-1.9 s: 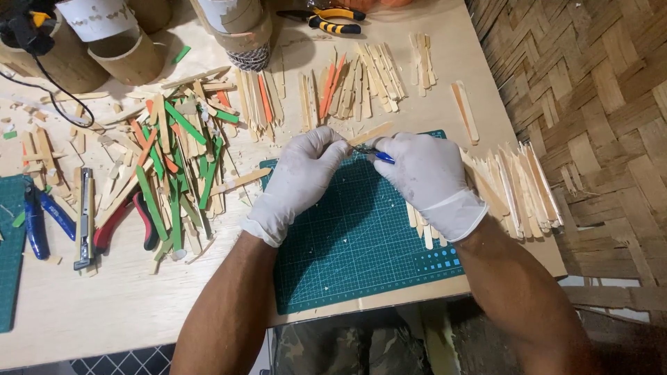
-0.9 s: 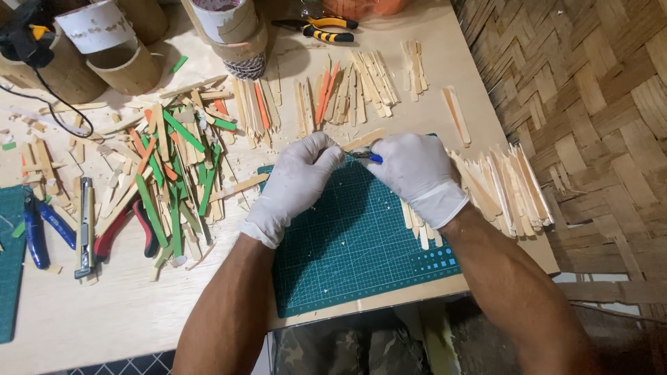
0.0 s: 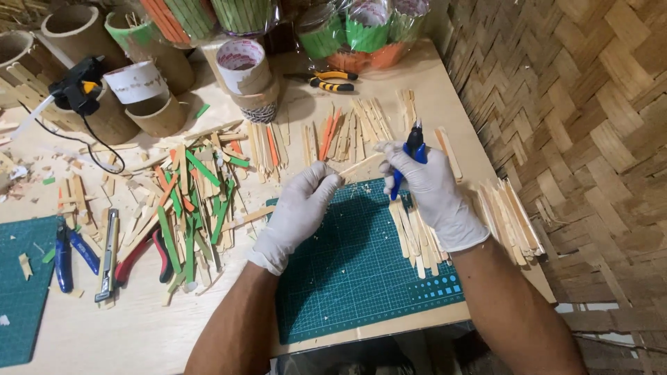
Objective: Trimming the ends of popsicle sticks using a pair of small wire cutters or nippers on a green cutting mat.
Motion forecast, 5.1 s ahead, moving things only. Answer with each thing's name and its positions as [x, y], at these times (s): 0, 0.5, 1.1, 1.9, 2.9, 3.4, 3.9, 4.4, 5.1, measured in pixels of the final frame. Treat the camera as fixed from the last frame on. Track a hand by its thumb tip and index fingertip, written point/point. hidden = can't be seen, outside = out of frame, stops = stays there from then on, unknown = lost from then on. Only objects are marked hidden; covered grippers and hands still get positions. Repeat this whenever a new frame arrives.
blue-handled nippers: [412, 151] [410, 154] [407, 158] [393, 169] [426, 148] [420, 149] [365, 186] stops
plain wooden popsicle stick: [360, 165] [360, 169] [337, 174] [354, 187] [383, 164] [377, 163] [339, 141] [353, 147] [352, 148]
plain wooden popsicle stick: [360, 165] [360, 169] [337, 174] [354, 187] [383, 164] [377, 163] [339, 141] [353, 147] [352, 148]
left hand: [339, 178]/[343, 186] [345, 182]/[346, 187] [349, 170]/[358, 186] [365, 198]/[352, 207] [371, 189]/[376, 185] [360, 184]/[365, 186] [335, 165]/[339, 174] [348, 171]/[349, 179] [349, 175]/[351, 179]
right hand: [379, 146]/[383, 153] [375, 151]/[384, 159] [367, 155]/[372, 163] [345, 177]/[355, 161] [384, 141]/[397, 151] [377, 144]/[388, 154] [354, 187]/[359, 181] [357, 189]/[361, 185] [356, 192]/[364, 196]

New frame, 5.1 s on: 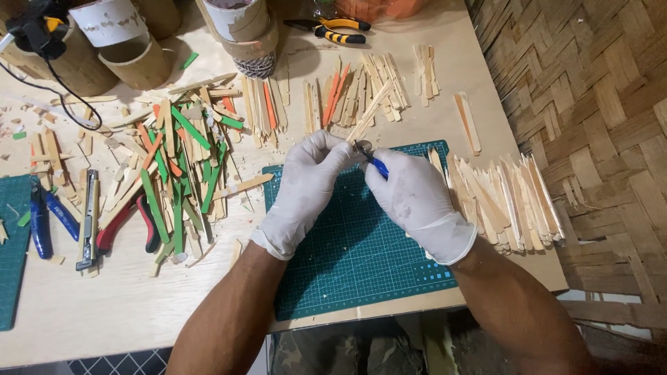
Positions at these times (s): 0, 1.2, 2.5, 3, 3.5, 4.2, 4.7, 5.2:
blue-handled nippers: [375, 162] [374, 159] [378, 163] [378, 163] [377, 163] [376, 160] [378, 159] [387, 152]
plain wooden popsicle stick: [367, 114] [368, 112] [369, 133] [370, 138] [370, 138] [368, 137] [370, 138] [366, 118]
plain wooden popsicle stick: [367, 114] [368, 112] [369, 133] [370, 138] [370, 138] [368, 137] [370, 138] [366, 118]
left hand: [361, 145]/[363, 149] [351, 145]/[358, 148] [356, 161]/[361, 159] [353, 162]/[357, 163] [356, 164]/[358, 163] [354, 164]/[358, 164] [354, 163]/[357, 164] [349, 146]/[351, 148]
right hand: [366, 164]/[374, 169] [366, 155]/[375, 166] [368, 164]/[375, 159] [367, 164]/[378, 161] [368, 166]/[380, 163] [365, 165]/[384, 163] [368, 160]/[382, 158] [372, 159]/[384, 146]

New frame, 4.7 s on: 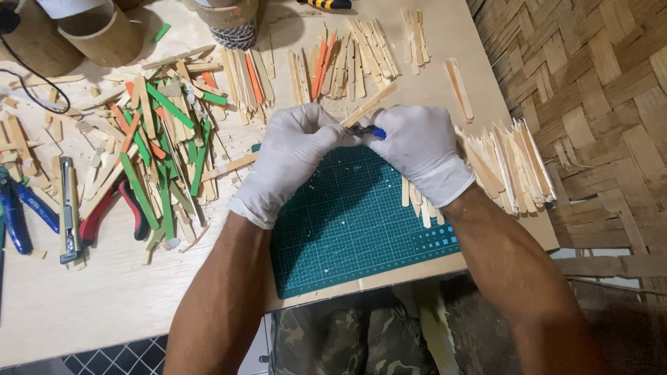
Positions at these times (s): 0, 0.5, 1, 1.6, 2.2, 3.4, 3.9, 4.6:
blue-handled nippers: [372, 131] [381, 123] [444, 76] [431, 90] [410, 106] [407, 108] [395, 109] [406, 105]
plain wooden popsicle stick: [367, 106] [361, 86] [374, 101] [357, 106] [327, 97] [325, 92] [341, 84] [358, 65]
plain wooden popsicle stick: [367, 106] [361, 86] [374, 101] [357, 106] [327, 97] [325, 92] [341, 84] [358, 65]
left hand: [351, 135]/[354, 135] [343, 118]/[346, 120] [352, 127]/[354, 129] [367, 125]/[354, 82] [327, 95]/[327, 78] [362, 108]/[358, 99] [356, 115]/[350, 109] [361, 119]/[354, 106]
right hand: [362, 133]/[376, 130] [367, 131]/[379, 117] [394, 77]/[395, 76] [392, 78]/[394, 90] [356, 106]/[371, 94] [349, 120]/[357, 107] [340, 128]/[354, 116] [354, 117]/[364, 116]

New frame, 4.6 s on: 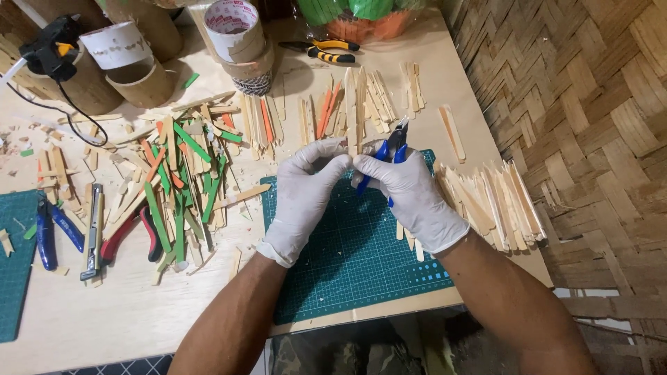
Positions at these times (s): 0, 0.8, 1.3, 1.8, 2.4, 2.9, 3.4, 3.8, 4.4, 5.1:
blue-handled nippers: [394, 147] [387, 151] [383, 150] [416, 134] [442, 125] [415, 133] [368, 163] stops
plain wooden popsicle stick: [351, 112] [335, 123] [332, 123] [369, 140] [364, 139] [349, 146] [335, 139] [341, 143] stops
plain wooden popsicle stick: [351, 112] [335, 123] [318, 125] [351, 145] [296, 134] [305, 146] [297, 145] [303, 146] stops
left hand: [354, 158]/[348, 147] [350, 156]/[345, 138] [343, 150]/[337, 149] [363, 173]/[362, 168] [316, 153]/[319, 137] [347, 147]/[340, 146] [330, 139]/[325, 138] [334, 144]/[331, 139] [335, 143]/[335, 141] [338, 145]/[336, 143]
right hand: [348, 156]/[357, 155] [345, 161]/[349, 157] [342, 165]/[350, 160] [383, 124]/[383, 133] [405, 116]/[410, 118] [379, 132]/[383, 131] [354, 159]/[364, 166] stops

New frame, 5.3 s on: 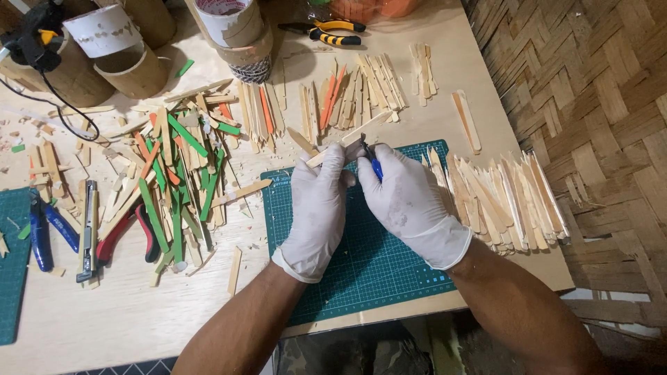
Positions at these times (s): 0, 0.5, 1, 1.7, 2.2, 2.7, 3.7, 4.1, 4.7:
blue-handled nippers: [373, 161] [373, 161] [374, 161] [377, 162] [375, 158] [436, 128] [448, 123] [438, 125] [383, 167]
plain wooden popsicle stick: [349, 139] [348, 137] [349, 137] [351, 138] [341, 132] [364, 142] [375, 135] [367, 133] [358, 141]
left hand: [342, 139]/[339, 137] [341, 141]/[338, 138] [345, 138]/[342, 137] [343, 142]/[339, 140] [329, 138]/[331, 139] [351, 144]/[346, 145] [355, 149]/[350, 140] [341, 141]/[343, 143] [334, 137]/[332, 142]
right hand: [359, 155]/[372, 165] [361, 155]/[372, 163] [359, 153]/[373, 168] [368, 145]/[380, 172] [361, 150]/[373, 166] [391, 127]/[397, 125] [403, 121]/[409, 119] [400, 124]/[402, 126] [362, 162]/[378, 178]

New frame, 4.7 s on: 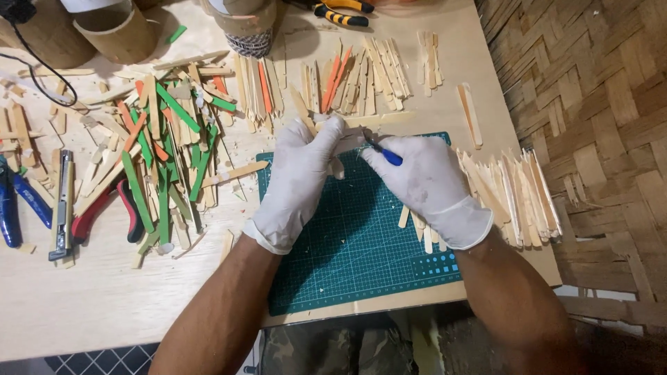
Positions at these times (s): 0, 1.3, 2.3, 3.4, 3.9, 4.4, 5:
blue-handled nippers: [385, 152] [387, 150] [387, 152] [388, 149] [387, 146] [385, 153] [424, 138]
plain wooden popsicle stick: [365, 121] [369, 129] [370, 130] [373, 131] [372, 131] [353, 98] [363, 117]
plain wooden popsicle stick: [304, 114] [308, 114] [311, 116] [315, 120] [314, 120] [283, 108] [303, 117]
left hand: [340, 115]/[336, 121] [349, 123]/[343, 126] [351, 130]/[347, 128] [347, 130]/[344, 129] [350, 130]/[346, 130] [323, 107]/[327, 114] [336, 113]/[335, 120]
right hand: [363, 146]/[378, 163] [372, 149]/[380, 152] [369, 149]/[382, 157] [374, 149]/[393, 153] [373, 144]/[399, 161] [375, 149]/[378, 142] [398, 117]/[400, 102]

